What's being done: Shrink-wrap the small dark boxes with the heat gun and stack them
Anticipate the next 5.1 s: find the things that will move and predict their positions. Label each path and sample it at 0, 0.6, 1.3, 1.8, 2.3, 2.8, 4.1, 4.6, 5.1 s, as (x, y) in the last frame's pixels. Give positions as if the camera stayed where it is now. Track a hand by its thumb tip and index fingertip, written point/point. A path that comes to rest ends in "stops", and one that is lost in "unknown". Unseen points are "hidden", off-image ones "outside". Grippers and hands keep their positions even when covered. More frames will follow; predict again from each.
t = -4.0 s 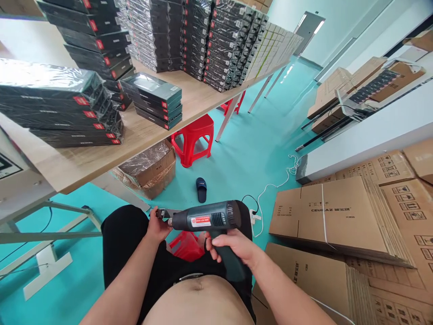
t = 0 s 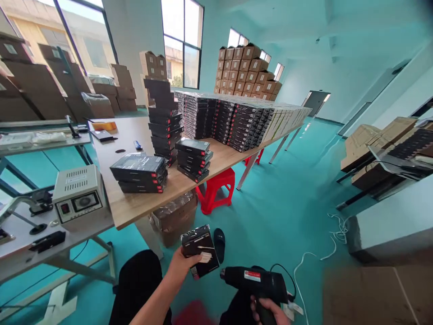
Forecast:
dark teal heat gun: (258, 282) (264, 293) (244, 294) (262, 290) (271, 304) (265, 314) (235, 263) (225, 264) (236, 277)
small dark box in plastic film: (200, 250) (206, 283) (202, 292) (205, 285) (191, 280) hidden hidden (190, 282) (186, 269)
left hand: (199, 255)/(198, 246) (205, 293)/(205, 283) (206, 302)/(204, 294) (205, 296)/(203, 286) (192, 273)/(196, 275) unknown
right hand: (258, 298)/(254, 299) outside/(258, 320) outside/(242, 322) (264, 318)/(257, 314) outside outside (236, 286)/(230, 284) (228, 287)/(223, 284) (238, 311)/(231, 305)

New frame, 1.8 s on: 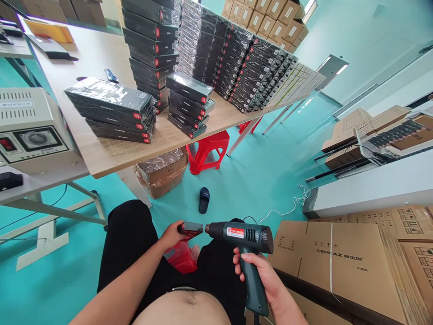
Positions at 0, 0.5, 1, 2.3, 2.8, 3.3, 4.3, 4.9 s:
dark teal heat gun: (244, 236) (250, 245) (244, 252) (223, 215) (213, 216) (223, 226) (236, 223) (221, 218)
small dark box in plastic film: (191, 229) (179, 226) hidden hidden (178, 227) (174, 218) (181, 227) (179, 228)
left hand: (191, 237)/(190, 230) (180, 220)/(183, 222) unknown
right hand: (242, 254)/(236, 251) (255, 268)/(243, 263) (251, 278)/(237, 274) (221, 233)/(216, 231) (216, 234)/(210, 231) (222, 250)/(216, 246) (235, 235)/(228, 232) (221, 241)/(214, 237)

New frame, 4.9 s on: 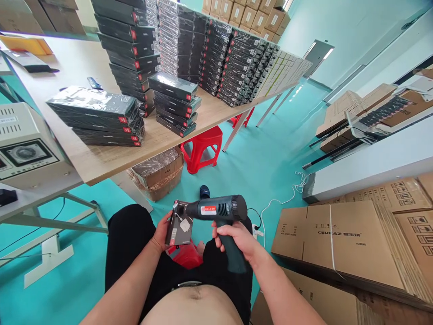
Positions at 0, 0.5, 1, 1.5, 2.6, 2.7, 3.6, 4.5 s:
dark teal heat gun: (218, 210) (214, 208) (225, 202) (218, 230) (219, 232) (223, 223) (212, 225) (215, 215)
small dark box in plastic film: (180, 226) (180, 224) (180, 221) (179, 222) (179, 221) (179, 219) (169, 215) (167, 215)
left hand: (176, 213)/(186, 217) (174, 212)/(184, 216) (173, 212)/(184, 215) (173, 211)/(184, 213) (172, 211)/(183, 212) (172, 211)/(181, 211) (167, 209)/(170, 212) (166, 209)/(170, 213)
right hand: (219, 232)/(213, 229) (213, 230)/(208, 227) (224, 220)/(219, 219) (224, 245)/(217, 243) (226, 251)/(219, 247) (228, 245)/(222, 243) (215, 244)/(209, 240) (214, 237)/(208, 232)

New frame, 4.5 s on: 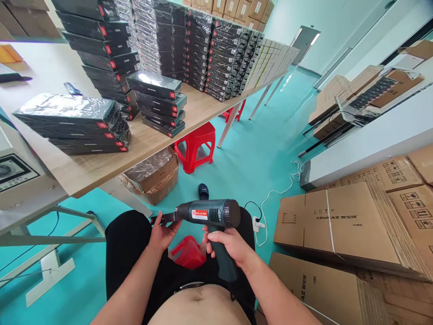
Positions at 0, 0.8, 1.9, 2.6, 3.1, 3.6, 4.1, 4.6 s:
dark teal heat gun: (210, 214) (230, 216) (226, 231) (231, 219) (224, 213) (224, 206) (218, 232) (213, 236)
small dark box in plastic film: (164, 218) (172, 216) (169, 219) (179, 229) (178, 228) stops
left hand: (163, 213)/(167, 216) (161, 212)/(169, 213) (166, 222)/(168, 217) (172, 225)/(173, 224) unknown
right hand: (211, 237)/(204, 232) (231, 232)/(223, 230) (230, 252)/(222, 247) (231, 239)/(223, 234) (226, 232)/(219, 228) (225, 225)/(218, 223) (228, 255)/(220, 252) (222, 258)/(216, 255)

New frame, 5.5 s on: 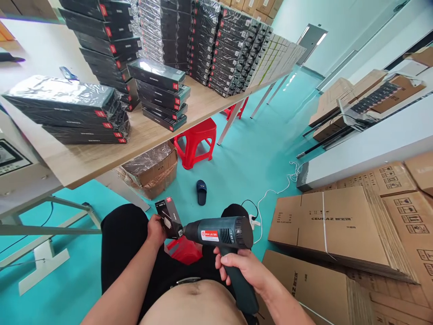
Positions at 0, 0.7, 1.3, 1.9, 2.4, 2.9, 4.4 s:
dark teal heat gun: (221, 234) (233, 212) (228, 208) (213, 204) (227, 206) (203, 222) (215, 225)
left hand: (163, 216)/(165, 214) (168, 211)/(183, 209) (172, 210)/(186, 213) (172, 212)/(180, 215) (168, 211)/(176, 213) (169, 212)/(177, 213) (163, 206)/(169, 205)
right hand: (225, 260)/(216, 255) (234, 225)/(227, 222) (228, 220)/(222, 218) (215, 229)/(208, 225) (222, 224)/(217, 222) (214, 245)/(208, 242) (222, 244)/(215, 240)

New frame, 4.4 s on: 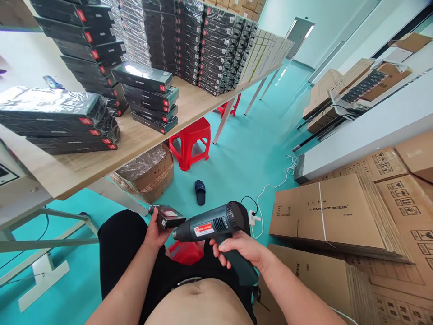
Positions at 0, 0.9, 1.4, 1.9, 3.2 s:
dark teal heat gun: (214, 225) (221, 213) (211, 214) (231, 216) (235, 221)
left hand: (162, 209)/(168, 208) (159, 210)/(165, 212) (158, 211)/(163, 213) (161, 213)/(166, 210) (165, 221)/(166, 215)
right hand: (222, 243)/(214, 240) (216, 233)/(211, 230) (209, 233)/(205, 230) (231, 234)/(224, 230) (238, 240)/(230, 236)

